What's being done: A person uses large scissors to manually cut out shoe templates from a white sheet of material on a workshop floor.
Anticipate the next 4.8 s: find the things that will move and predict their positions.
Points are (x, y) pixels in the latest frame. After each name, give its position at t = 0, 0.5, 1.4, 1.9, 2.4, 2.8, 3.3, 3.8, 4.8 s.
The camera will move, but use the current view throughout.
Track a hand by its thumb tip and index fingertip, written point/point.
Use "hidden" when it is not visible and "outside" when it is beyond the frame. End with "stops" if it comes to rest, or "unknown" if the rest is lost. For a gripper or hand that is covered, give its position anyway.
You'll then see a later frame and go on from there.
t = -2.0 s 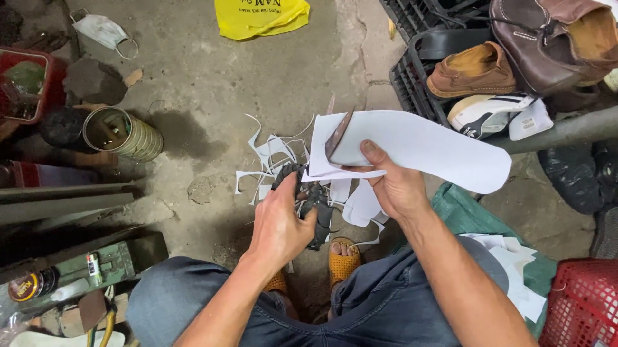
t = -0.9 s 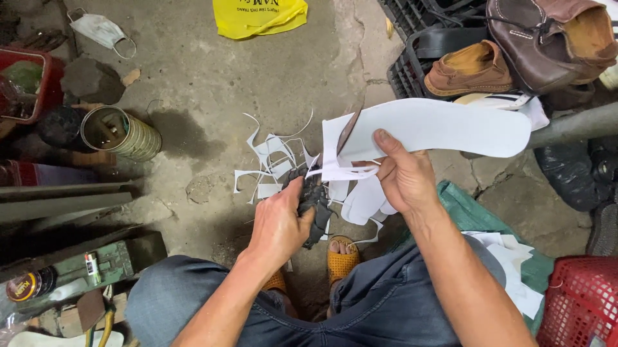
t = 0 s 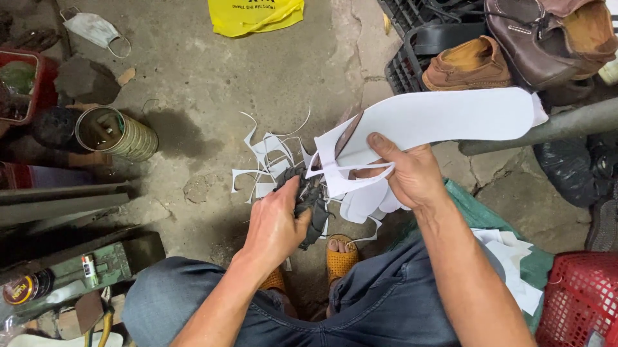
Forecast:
white insole-shaped template: (428, 119) (428, 121) (426, 120) (424, 116) (415, 121) (415, 122) (399, 124) (397, 122) (389, 128)
right hand: (370, 136)/(368, 119) (366, 145)/(365, 133) (373, 148)/(369, 135) (374, 142)/(367, 132) (368, 153)/(362, 140) (370, 154)/(365, 139) (376, 140)/(368, 135) (378, 138)/(369, 134) (367, 151)/(357, 145)

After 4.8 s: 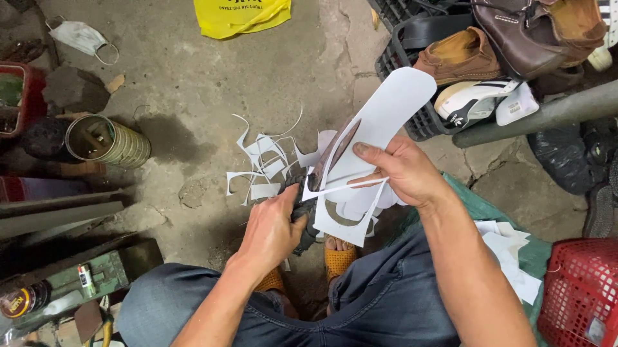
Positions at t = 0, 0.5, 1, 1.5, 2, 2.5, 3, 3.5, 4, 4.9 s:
white insole-shaped template: (377, 125) (366, 129) (360, 134) (351, 138) (349, 139) (351, 144) (350, 142) (347, 141) (349, 143) (341, 149)
right hand: (355, 149)/(345, 143) (377, 129)/(367, 133) (368, 128)/(359, 137) (355, 130)/(357, 149) (349, 135)/(358, 159) (373, 128)/(362, 138) (366, 131)/(358, 143) (364, 131)/(364, 152) (364, 130)/(364, 150) (351, 137)/(347, 156)

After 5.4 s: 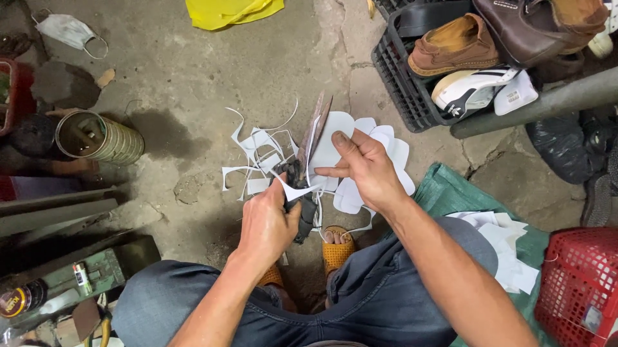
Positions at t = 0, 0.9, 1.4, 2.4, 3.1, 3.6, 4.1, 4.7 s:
large scissors with black wrapped handles: (300, 167) (304, 174) (282, 164) (300, 173) stops
white insole-shaped template: (328, 145) (352, 152) (369, 157) (348, 161) stops
left hand: (292, 207)/(287, 178) (290, 212)/(291, 184) (280, 203)/(273, 176) (285, 214)/(278, 199) (283, 212)/(281, 195) (284, 214)/(281, 194) (283, 212)/(281, 197) (280, 213)/(281, 202)
right hand: (337, 138)/(334, 155) (356, 134)/(346, 130) (371, 122)/(361, 123) (348, 134)/(339, 137) (339, 140)/(339, 143) (339, 139)/(339, 145) stops

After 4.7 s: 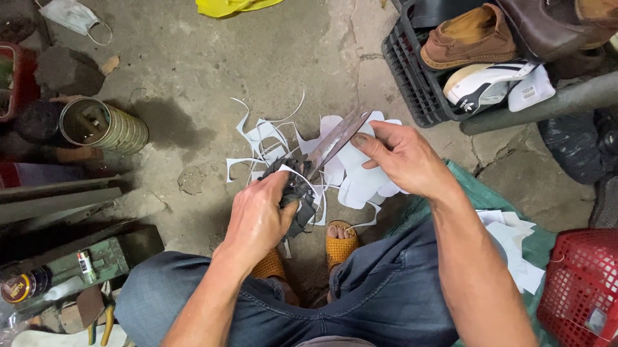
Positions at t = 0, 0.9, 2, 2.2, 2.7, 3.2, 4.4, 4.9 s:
large scissors with black wrapped handles: (311, 167) (276, 154) (137, 149) (151, 149) (123, 174) hidden (231, 169) (163, 134)
white insole-shaped template: (356, 157) (368, 145) (337, 154) (345, 162) (391, 150) stops
white sheet with traced outline: hidden (512, 252) (512, 252) (512, 252) (512, 252) (512, 252) (571, 137) (289, 142)
left hand: (287, 208)/(288, 196) (279, 189)/(268, 176) (189, 171)/(183, 158) (195, 169)/(193, 159) (174, 160)/(161, 163) (148, 147)/(165, 138) (263, 174)/(256, 170) (216, 142)/(210, 142)
right hand: (349, 135)/(349, 144) (387, 110)/(382, 118) (325, 166)/(315, 164) (342, 144)/(337, 137) (459, 142)/(458, 135) (455, 259)/(445, 253) (608, 165)/outside (338, 165)/(347, 105)

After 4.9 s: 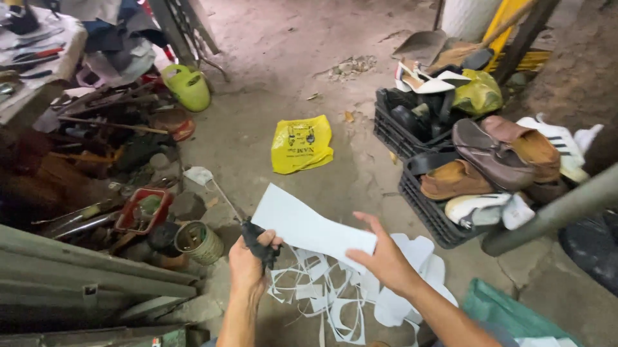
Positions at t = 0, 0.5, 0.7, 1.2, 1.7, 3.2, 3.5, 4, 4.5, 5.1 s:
large scissors with black wrapped handles: (246, 227) (298, 222) (300, 220) (327, 237) (345, 250) (350, 257) stops
white sheet with traced outline: (314, 227) (346, 262) (361, 240) (388, 206) (393, 216) (388, 240) (386, 239) (384, 237) (379, 241) (376, 241)
left hand: (273, 233)/(270, 233) (313, 240)/(307, 241) (321, 242)/(313, 230) (347, 265)/(339, 249) (356, 272)/(352, 266) (346, 285)/(344, 264) (348, 288)/(346, 265) (349, 287)/(346, 260) (349, 290)/(345, 265) (347, 288)/(341, 267)
right hand: (349, 252)/(354, 214) (349, 255)/(340, 242) (363, 232)/(358, 227) (401, 208)/(395, 207) (421, 203)/(407, 209) (396, 214)/(394, 208) (397, 214)/(395, 206) (394, 212)/(392, 206) (393, 217)/(391, 207) (393, 224)/(394, 222)

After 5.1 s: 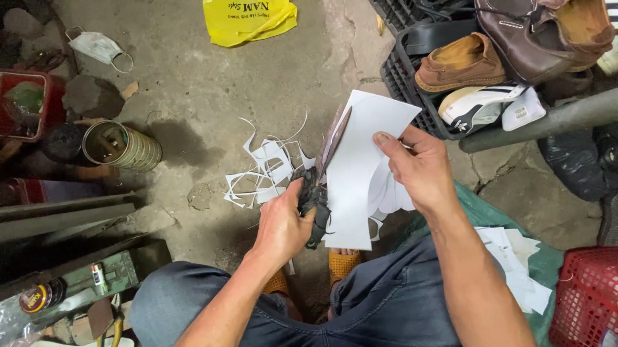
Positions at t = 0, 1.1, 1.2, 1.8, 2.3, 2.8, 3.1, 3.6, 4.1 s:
white sheet with traced outline: (355, 169) (361, 158) (361, 158) (357, 159) (357, 157) (357, 158) (351, 159) (358, 157) (357, 162)
right hand: (380, 137)/(379, 133) (380, 125)/(389, 156) (381, 124)/(387, 151) (375, 132)/(371, 153) (374, 131)/(372, 151) (370, 137)/(361, 151) (366, 143)/(354, 154) (376, 139)/(371, 155) (370, 148)/(357, 155)

